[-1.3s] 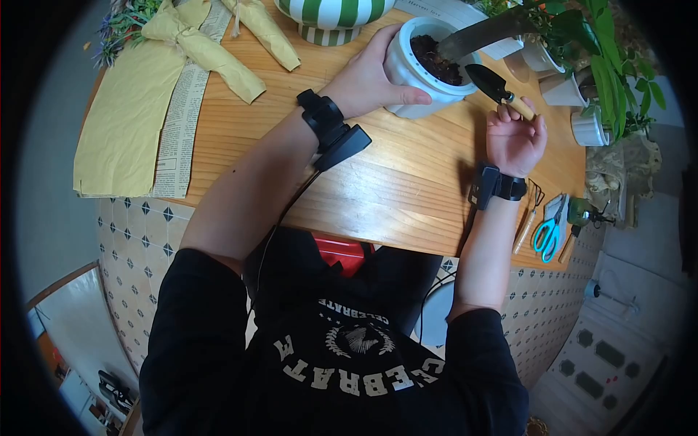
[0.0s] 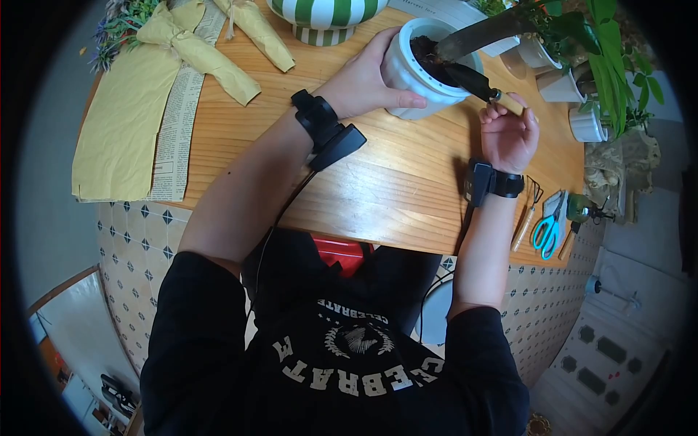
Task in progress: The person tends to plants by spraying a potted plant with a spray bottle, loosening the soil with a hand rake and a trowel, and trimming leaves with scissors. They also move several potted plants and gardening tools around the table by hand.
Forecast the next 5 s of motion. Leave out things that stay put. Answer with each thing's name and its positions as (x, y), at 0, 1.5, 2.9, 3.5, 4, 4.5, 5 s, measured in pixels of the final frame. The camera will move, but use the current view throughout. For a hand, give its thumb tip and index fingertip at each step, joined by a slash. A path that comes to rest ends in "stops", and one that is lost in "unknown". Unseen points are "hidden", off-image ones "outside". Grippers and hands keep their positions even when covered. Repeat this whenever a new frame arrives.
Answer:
small trowel with wooden handle: (489, 92) (490, 88) (495, 86) (496, 84) (505, 89) (537, 92) (522, 166)
right hand: (534, 114)/(511, 94) (534, 112)/(512, 92) (538, 114)/(515, 94) (536, 114)/(514, 95) (531, 117)/(515, 104) (564, 138)/(554, 112) (519, 197)/(521, 179)

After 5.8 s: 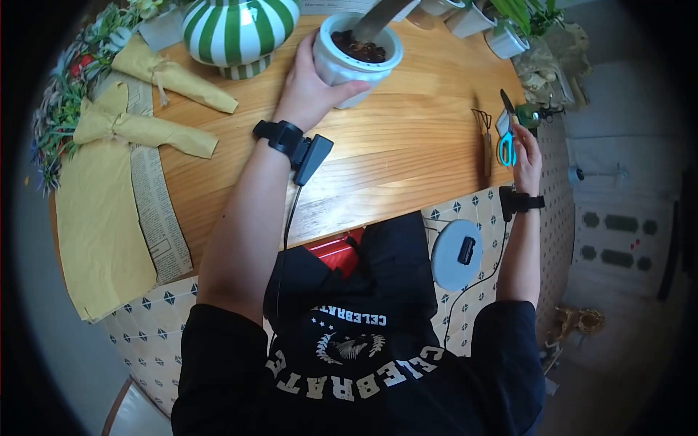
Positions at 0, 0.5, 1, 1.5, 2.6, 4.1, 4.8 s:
white potted plant with thick trunk: (356, 57) (356, 58) (356, 57) (356, 57) (358, 54) (347, 44) (346, 45)
small trowel with wooden handle: (513, 117) (509, 141) (500, 142) (498, 142) (487, 122) stops
three-pronged hand rake: (485, 140) (485, 140) (485, 140) (485, 140) (483, 138) (438, 38) (410, 39)
left hand: (366, 87)/(318, 32) (367, 86)/(320, 32) (368, 86)/(320, 33) (366, 88)/(319, 32) (368, 88)/(319, 31) (364, 81)/(303, 28) (359, 79)/(304, 28)
right hand: (518, 142)/(515, 127) (508, 165)/(508, 151) (496, 166)/(495, 157) (493, 161)/(494, 149) (494, 141)/(498, 135) (454, 65)/(438, 47) (433, 64)/(414, 47)

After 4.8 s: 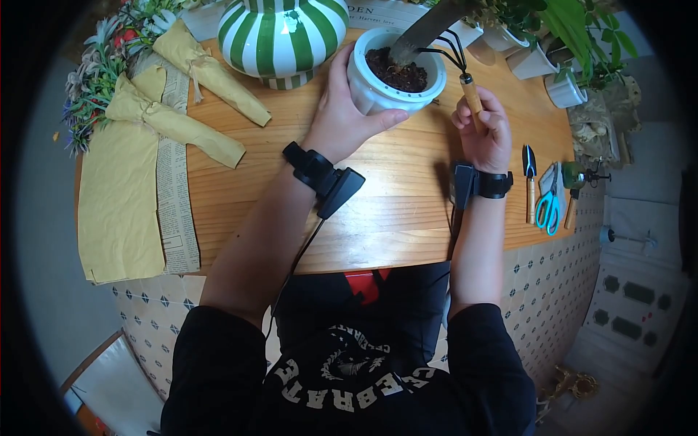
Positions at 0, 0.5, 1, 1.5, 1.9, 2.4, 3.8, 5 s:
right hand: (486, 111)/(469, 89) (490, 105)/(468, 94) (482, 102)/(467, 95) (489, 103)/(467, 98) (477, 97)/(462, 106) (475, 95)/(468, 115) (473, 102)/(459, 105) (480, 106)/(465, 100)

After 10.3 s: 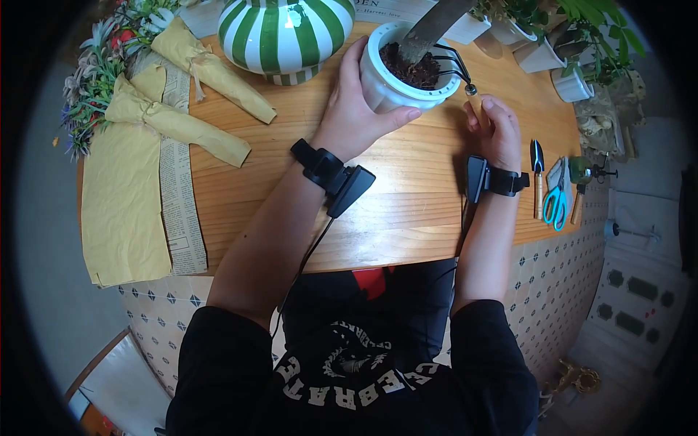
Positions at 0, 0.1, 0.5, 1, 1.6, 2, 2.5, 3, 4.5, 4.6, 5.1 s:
three-pronged hand rake: (471, 90) (470, 90) (468, 86) (471, 88) (471, 86) (471, 85) (472, 87) (480, 90) (480, 88) (480, 87) (492, 89)
right hand: (485, 101)/(472, 102) (484, 100)/(471, 102) (483, 98)/(469, 98) (486, 98)/(470, 100) (484, 97)/(469, 101) (484, 97)/(472, 100) (484, 99)/(474, 102) (491, 101)/(475, 98) (494, 101)/(472, 102) (493, 102)/(471, 100) (503, 108)/(481, 98)

